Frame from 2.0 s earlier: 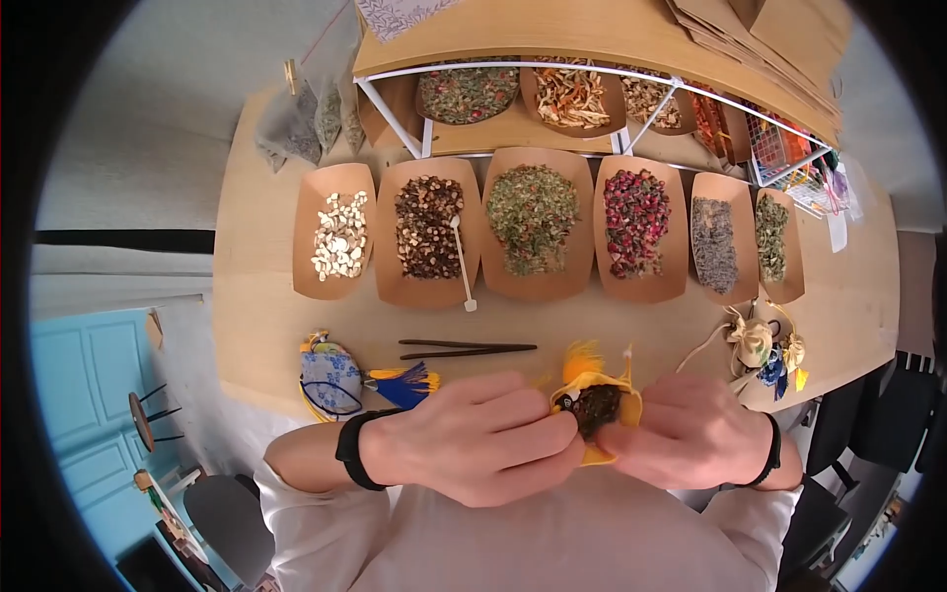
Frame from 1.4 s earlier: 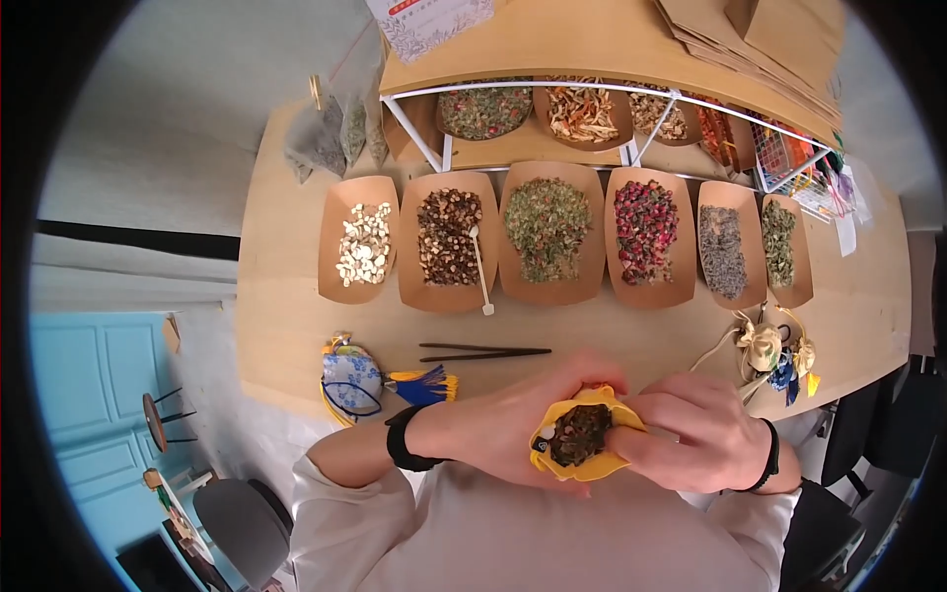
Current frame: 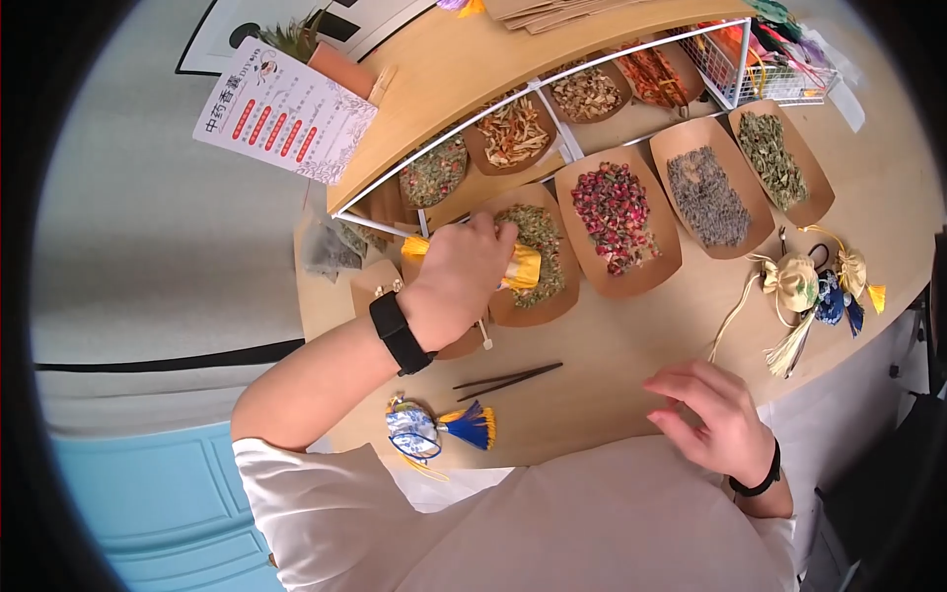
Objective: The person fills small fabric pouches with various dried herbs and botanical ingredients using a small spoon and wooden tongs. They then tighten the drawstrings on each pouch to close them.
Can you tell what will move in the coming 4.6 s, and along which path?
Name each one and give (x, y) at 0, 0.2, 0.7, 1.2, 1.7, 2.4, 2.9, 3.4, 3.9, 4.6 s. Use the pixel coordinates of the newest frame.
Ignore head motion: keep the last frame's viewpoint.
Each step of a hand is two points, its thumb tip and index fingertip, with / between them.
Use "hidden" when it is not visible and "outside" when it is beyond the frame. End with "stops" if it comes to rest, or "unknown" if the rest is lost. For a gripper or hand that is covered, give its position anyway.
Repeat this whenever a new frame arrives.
yellow patterned pouch with yellow tassel: (511, 263) (518, 262) (522, 261) (524, 255) (520, 255) (531, 252) (519, 252) (481, 276) (452, 304) (506, 261)
left hand: (471, 282)/(492, 237) (473, 265)/(490, 233) (474, 268)/(486, 233) (478, 259)/(488, 234) (469, 260)/(485, 227) (481, 247)/(492, 227) (466, 264)/(482, 235) (472, 295)/(472, 238) (483, 328)/(448, 256) (456, 272)/(495, 219)
right hand: (652, 416)/(652, 386) (652, 414)/(652, 386) (650, 411)/(651, 384) (647, 411)/(647, 384) (645, 412)/(644, 384) (642, 413)/(644, 387) (637, 414)/(639, 388) (631, 408)/(631, 383) (621, 410)/(620, 383) (619, 412)/(618, 387)

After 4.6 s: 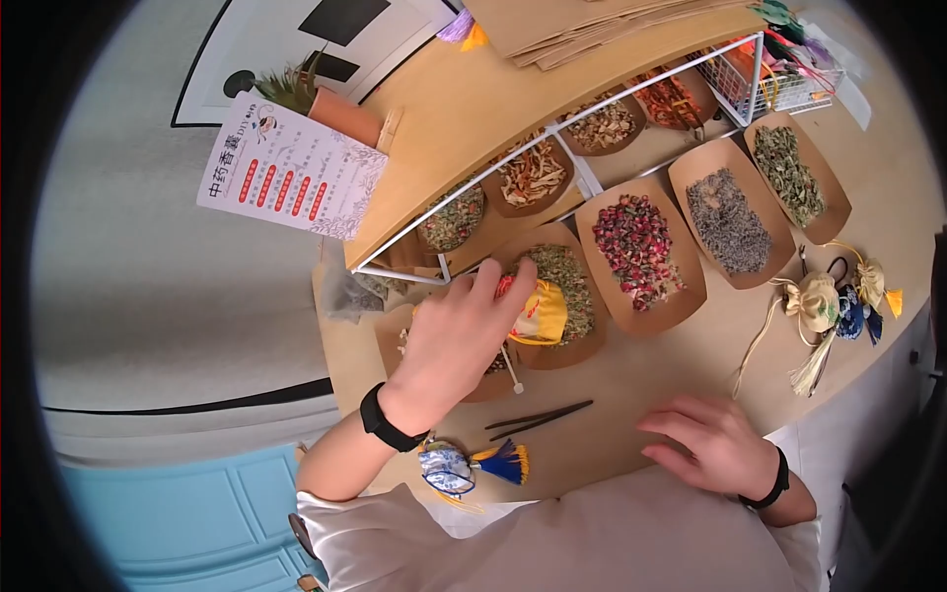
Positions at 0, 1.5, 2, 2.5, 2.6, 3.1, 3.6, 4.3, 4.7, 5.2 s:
yellow patterned pouch with yellow tassel: (533, 311) (599, 488) (617, 486) (628, 507) (612, 500) (560, 487) (477, 471) (454, 465) stops
beige pouch with cream tassel: (817, 300) (817, 300) (817, 300) (817, 300) (817, 300) (817, 300) (817, 300) (817, 300) (792, 307) (774, 408)
left hand: (483, 324)/(519, 270) (551, 570)/(622, 505) (604, 551)/(625, 478) (594, 550)/(635, 495) (593, 552)/(610, 492) (521, 508)/(506, 507) (454, 483)/(449, 482) (459, 481)/(455, 477) (640, 466)/(638, 462) (744, 463)/(733, 458)
right hand: (649, 451)/(648, 429) (570, 544)/(542, 492) outside/(631, 537) (605, 536)/(608, 516) (612, 522)/(624, 506) (587, 501)/(577, 475) (566, 502)/(556, 483) (832, 326)/(833, 294) (808, 336)/(798, 276) (769, 424)/(791, 381)

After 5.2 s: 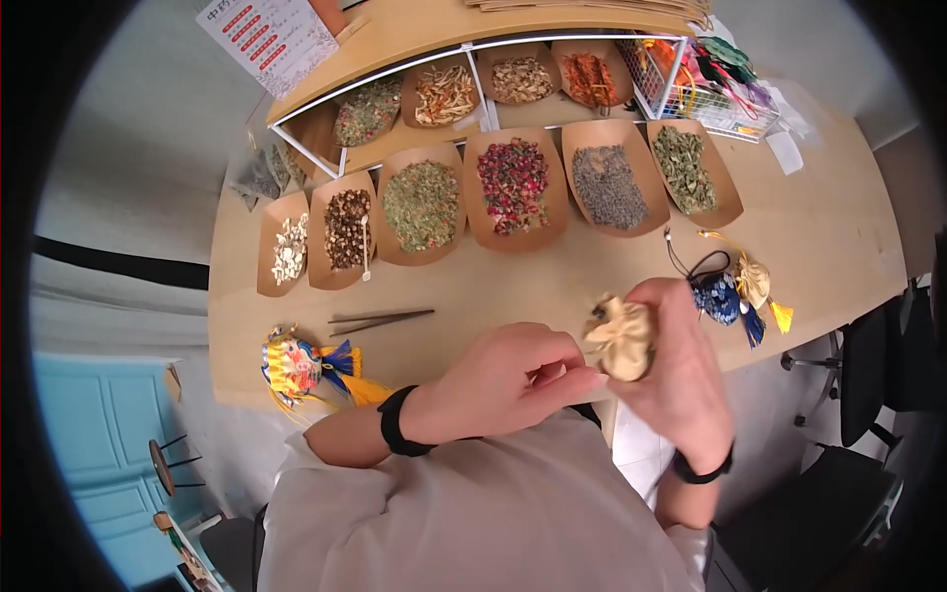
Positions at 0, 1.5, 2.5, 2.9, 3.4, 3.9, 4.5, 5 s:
beige pouch with cream tassel: (623, 339) (532, 422) (543, 384) (558, 391) (555, 400) (543, 415) (519, 418) (450, 262)
left hand: (583, 383)/(569, 375) (494, 419)/(496, 412) (494, 385)/(500, 379) (502, 399)/(504, 389) (511, 433)/(511, 415) (490, 410)/(489, 392) (490, 500)/(558, 359) (458, 333)/(467, 244)
right hand: (616, 357)/(640, 299) (545, 436)/(560, 431) (541, 409)/(560, 387) (575, 412)/(587, 397) (559, 430)/(552, 416) (572, 439)/(567, 429) (540, 444)/(528, 436) (532, 423)/(538, 414)

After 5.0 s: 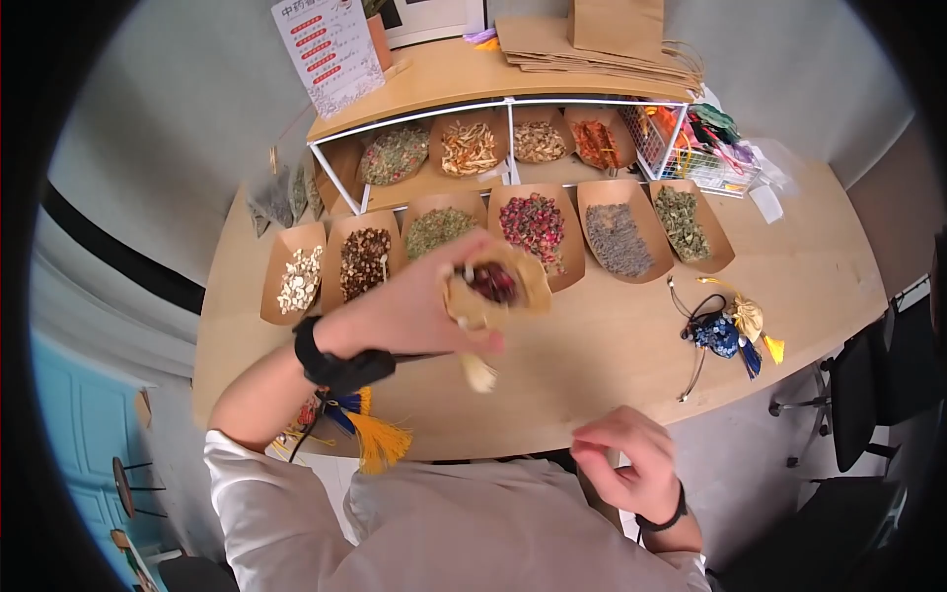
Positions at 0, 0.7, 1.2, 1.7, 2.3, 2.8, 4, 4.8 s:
beige pouch with cream tassel: (496, 287) (516, 236) (526, 220) (526, 225) (532, 235) (544, 231) (550, 223) (533, 216)
left hand: (501, 355)/(513, 271) (493, 258)/(509, 210) (487, 240)/(508, 189) (481, 233)/(493, 201) (522, 212)/(528, 202) (532, 202)/(537, 199) (549, 219)/(541, 193) (554, 217)/(533, 182)
right hand: (571, 447)/(580, 434) (552, 420)/(553, 416) stops

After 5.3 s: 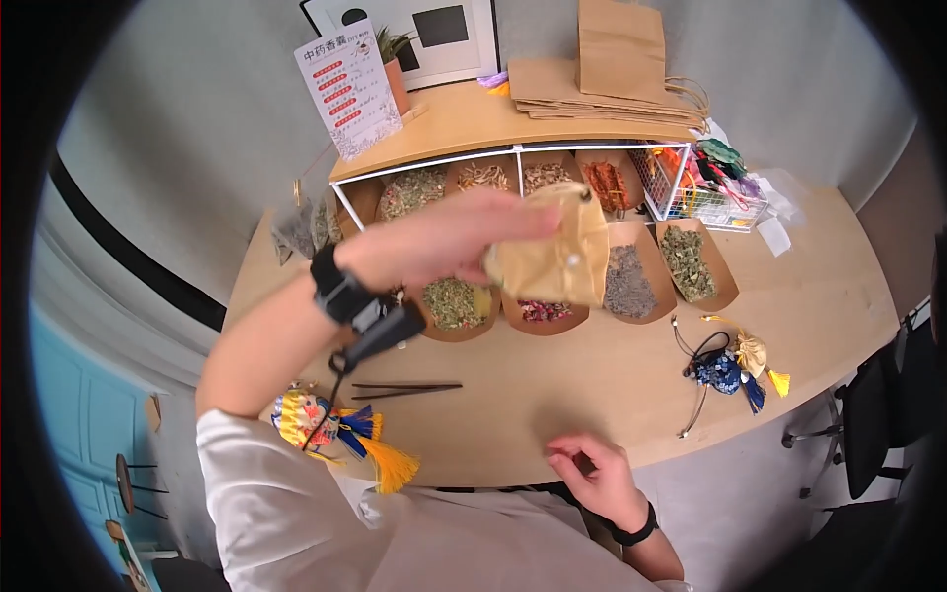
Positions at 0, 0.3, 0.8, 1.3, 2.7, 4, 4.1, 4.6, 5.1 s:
beige pouch with cream tassel: (550, 249) (570, 399) (550, 457) (531, 477) (319, 424) (313, 402) stops
dark blue patterned pouch: (716, 370) (716, 370) (716, 370) (716, 370) (716, 370) (694, 398) (673, 415) (651, 433) (650, 448)
left hand: (561, 222)/(559, 253) (537, 433)/(581, 363) (539, 504)/(570, 414) (507, 495)/(536, 462) (300, 412)/(286, 401) (578, 422)/(588, 409) (610, 406)/(619, 394) (610, 434)/(617, 421) (605, 452)/(612, 442)
right hand: (552, 457)/(555, 445) (559, 471)/(600, 412) (557, 491)/(563, 472) (559, 503)/(566, 488) (480, 467)/(475, 453) (678, 417)/(689, 374) (653, 435)/(667, 385) (620, 451)/(634, 396) (645, 460)/(664, 447)

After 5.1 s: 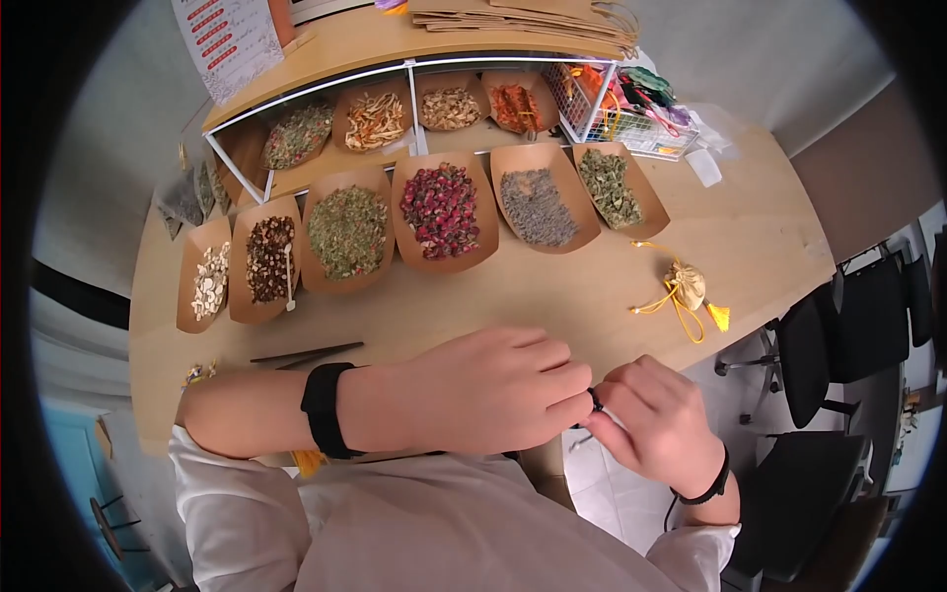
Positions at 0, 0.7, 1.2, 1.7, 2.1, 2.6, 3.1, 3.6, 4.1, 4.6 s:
dark blue patterned pouch: (590, 403) (585, 389) (579, 396) (583, 384) (577, 359) (634, 242) (578, 183) (558, 185) stops
left hand: (536, 410)/(544, 400) (527, 397)/(555, 385) (530, 406)/(531, 397) (523, 438)/(528, 426) (536, 429)/(571, 411) (474, 416)/(487, 390) (423, 416)/(426, 394) (414, 406)/(416, 383) (412, 400)/(413, 378) (415, 369)/(415, 347)
right hand: (586, 415)/(606, 399) (603, 412)/(629, 414) (589, 421)/(610, 403) (569, 429)/(589, 372) (501, 438)/(570, 309) (604, 283)/(625, 224) (590, 211)/(577, 161) (583, 210)/(566, 160) (578, 201)/(567, 160) (578, 194)/(570, 158)

